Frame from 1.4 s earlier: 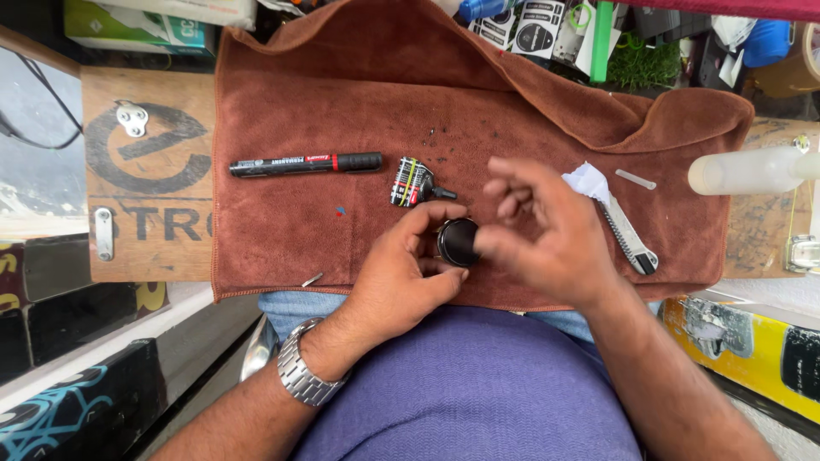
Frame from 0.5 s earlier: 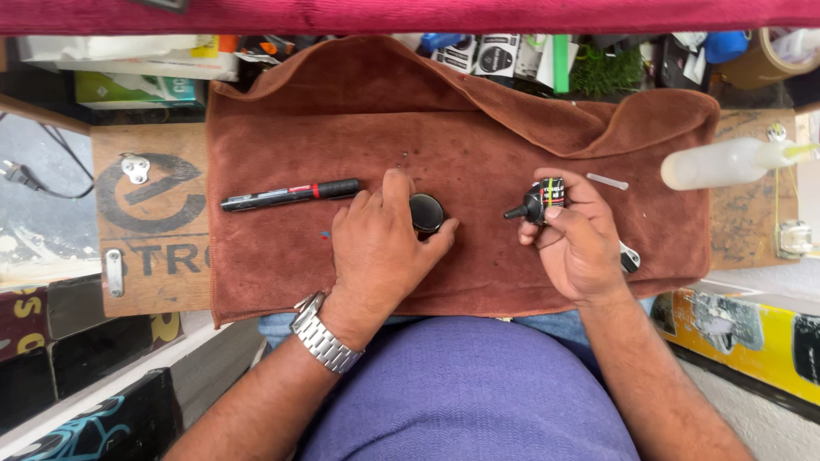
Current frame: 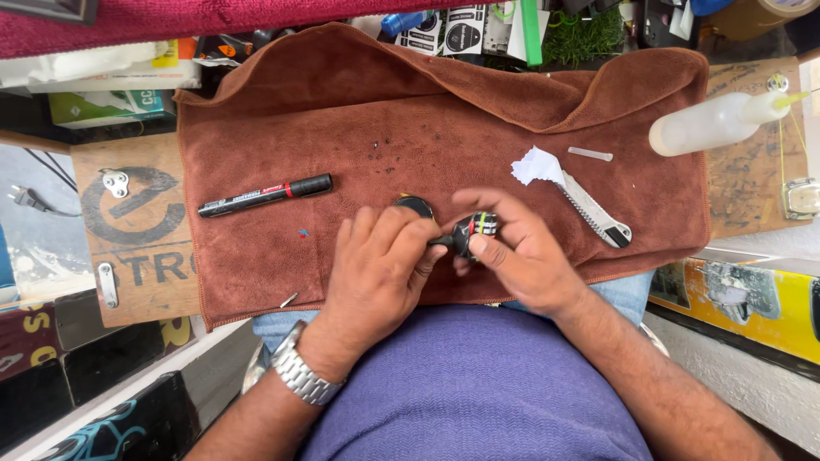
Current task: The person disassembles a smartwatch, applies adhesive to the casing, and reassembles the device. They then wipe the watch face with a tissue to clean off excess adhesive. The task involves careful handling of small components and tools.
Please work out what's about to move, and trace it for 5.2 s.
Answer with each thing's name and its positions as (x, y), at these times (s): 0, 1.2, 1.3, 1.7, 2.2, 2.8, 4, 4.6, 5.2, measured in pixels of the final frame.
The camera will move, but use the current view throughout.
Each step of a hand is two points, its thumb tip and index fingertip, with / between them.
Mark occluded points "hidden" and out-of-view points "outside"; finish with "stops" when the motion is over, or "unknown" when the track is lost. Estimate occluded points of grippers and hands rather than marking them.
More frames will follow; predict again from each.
round black and gold smartwatch body: (414, 209) (414, 209) (414, 209) (412, 238) (420, 276) (426, 306) (395, 296) stops
rolled-up black glue tube: (474, 232) (516, 199) (515, 203) (513, 205) (513, 213) (504, 285) (554, 294) (533, 271) (526, 265)
small black glue cap: (439, 239) hidden hidden hidden (343, 227) stops
left hand: (443, 252)/(431, 230) (369, 239)/(376, 197) (385, 256)/(418, 202) (416, 256)/(422, 215) (443, 302)/(423, 246) (458, 338)/(457, 294) (447, 321)/(428, 262) (444, 320)/(430, 259) (438, 310)/(425, 259)
right hand: (477, 240)/(462, 204) (521, 206)/(514, 178) (517, 208)/(510, 181) (516, 208)/(503, 183) (510, 212)/(500, 192) (469, 327)/(487, 271) (615, 284)/(535, 249) (569, 281)/(538, 245) (541, 274)/(535, 235)

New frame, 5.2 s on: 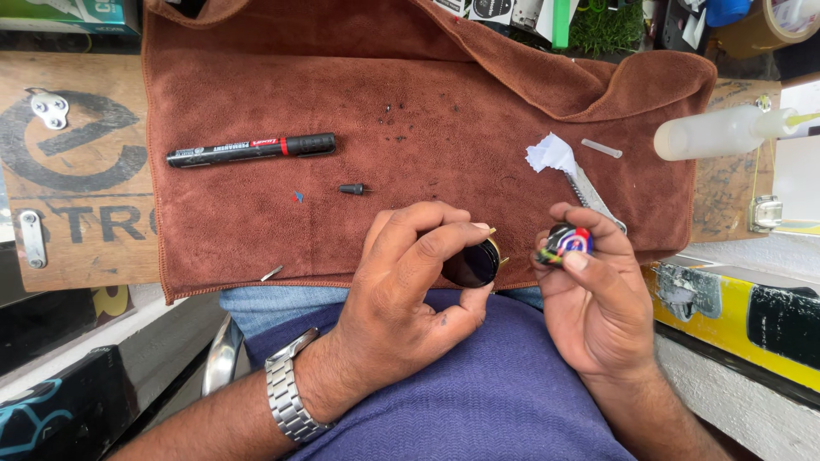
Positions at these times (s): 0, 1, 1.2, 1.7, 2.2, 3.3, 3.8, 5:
round black and gold smartwatch body: (473, 261) (486, 266) (488, 265) (494, 267) (506, 276) (508, 263) (460, 207) (414, 219)
rolled-up black glue tube: (565, 245) (593, 292) (591, 292) (587, 317) (578, 314) (596, 320) (586, 264) (352, 197)
small black glue cap: (352, 190) (352, 190) (352, 190) (352, 190) (352, 190) (352, 190) hidden (428, 152)
left hand: (476, 286)/(482, 228) (483, 287)/(479, 234) (489, 290)/(481, 232) (486, 290)/(486, 238) (490, 298)/(499, 254) (491, 283)/(492, 238) (461, 236)/(461, 165) (377, 208)/(361, 173)
right hand: (578, 256)/(574, 215) (591, 310)/(585, 261) (596, 313)/(575, 267) (558, 326)/(571, 282) (546, 322)/(561, 282) (573, 325)/(579, 282) (576, 278)/(580, 237) (434, 159)/(425, 131)

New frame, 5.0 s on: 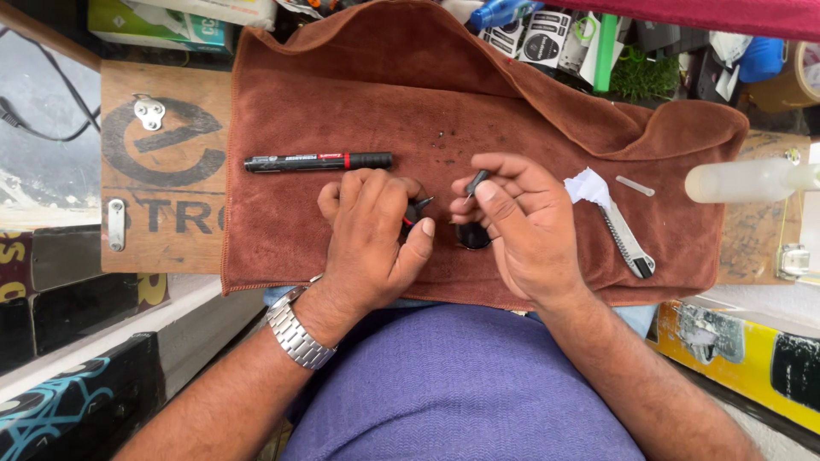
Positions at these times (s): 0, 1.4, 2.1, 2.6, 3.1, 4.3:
rolled-up black glue tube: (410, 216) (421, 224) (423, 221) (424, 222) (425, 223) hidden
small black glue cap: (478, 182) (465, 198) (466, 198) (467, 191) (441, 215) hidden
left hand: (431, 228)/(420, 195) (438, 229)/(426, 201) (440, 230)/(429, 202) (440, 234)/(430, 206) (439, 237)/(430, 204) (450, 211)/(443, 195)
right hand: (488, 188)/(481, 163) (470, 203)/(462, 188) (473, 203)/(467, 190) (469, 196)/(462, 180) (452, 217)/(448, 208) (742, 266)/(773, 263)

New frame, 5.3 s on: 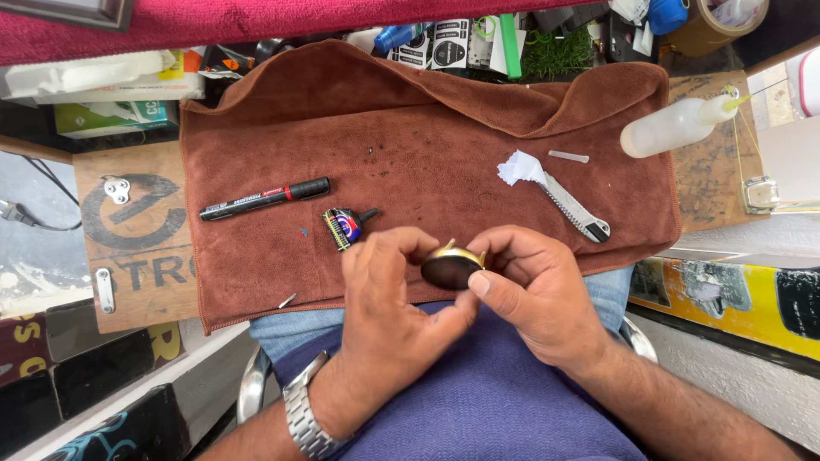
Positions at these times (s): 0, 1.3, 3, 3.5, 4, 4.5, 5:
round black and gold smartwatch body: (451, 268) (468, 294) (436, 225) stops
larger white tissue: hidden hidden hidden hidden hidden (503, 50) (507, 166)
translucent squeeze bottle with yellow nozzle: (675, 125) (675, 125) (675, 125) (675, 125) (675, 125) (675, 125) (657, 103)
left hand: (471, 293)/(435, 242) (457, 300)/(459, 283) (435, 232)/(423, 187) (431, 220)/(419, 182) (428, 220)/(409, 177) (431, 221)/(414, 179) (430, 227)/(407, 193)
right hand: (480, 280)/(470, 253) (481, 293)/(483, 282) (542, 24)/(539, 45) unknown

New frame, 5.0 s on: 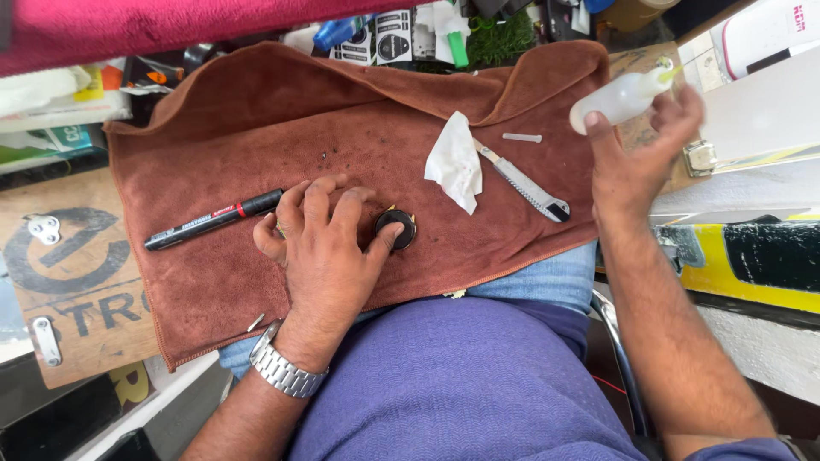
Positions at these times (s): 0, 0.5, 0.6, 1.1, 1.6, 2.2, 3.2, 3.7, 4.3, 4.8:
round black and gold smartwatch body: (396, 229) (396, 229) (396, 229) (396, 229) (396, 229) (409, 232) (409, 231) (407, 236) (408, 241) (413, 240)
larger white tissue: (455, 161) (455, 161) (455, 161) (455, 161) (455, 161) (455, 161) (467, 246) (439, 242) (407, 239) (457, 218)
translucent squeeze bottle with yellow nozzle: (619, 100) (568, 145) (560, 148) (559, 156) (690, 130) (677, 144) stops
left hand: (397, 234)/(371, 200) (408, 236)/(377, 198) (407, 237)/(375, 200) (406, 239)/(379, 202) (409, 235)/(385, 215) (411, 241)/(392, 208) (414, 235)/(415, 211) (411, 233)/(411, 216) (418, 242)/(416, 226) (418, 244)/(419, 221)
right hand: (594, 118)/(670, 91) (579, 156)/(555, 133) (571, 158)/(545, 139) (565, 170)/(567, 130) (660, 158)/(721, 136) (510, 171)/(502, 161) (474, 229)/(482, 223) (439, 231)/(437, 222) (431, 244)/(424, 235) (481, 207)/(470, 201)

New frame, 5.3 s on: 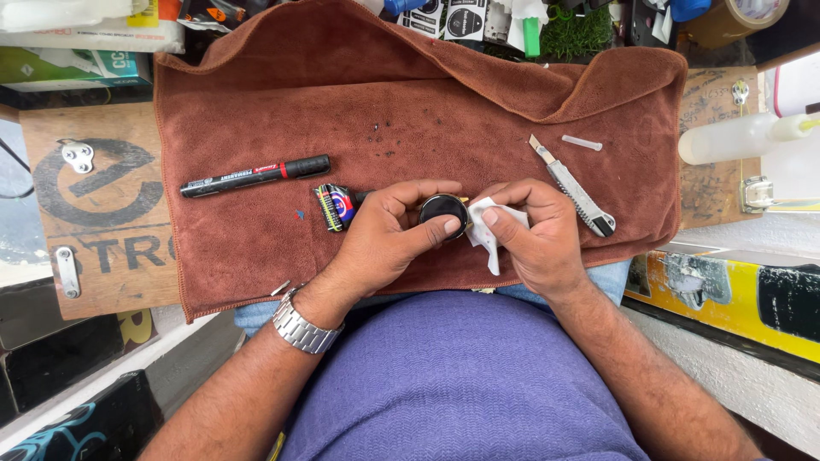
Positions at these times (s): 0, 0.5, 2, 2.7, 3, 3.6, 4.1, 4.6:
larger white tissue: (488, 227) (490, 223) (477, 237) (477, 240) (481, 241) (478, 232) stops
left hand: (453, 225)/(458, 188) (459, 238)/(462, 212) (458, 221)/(457, 200) (463, 235)/(461, 212) (465, 238)/(469, 205) (455, 223)/(458, 198) (459, 224)/(460, 200) (456, 224)/(456, 205)
right hand: (493, 213)/(491, 207) (474, 211)/(475, 206) (478, 214)/(465, 204) (476, 220)/(465, 211) (478, 221)/(476, 221) (475, 211)/(462, 194) (475, 214)/(468, 203) (474, 219)/(470, 210)

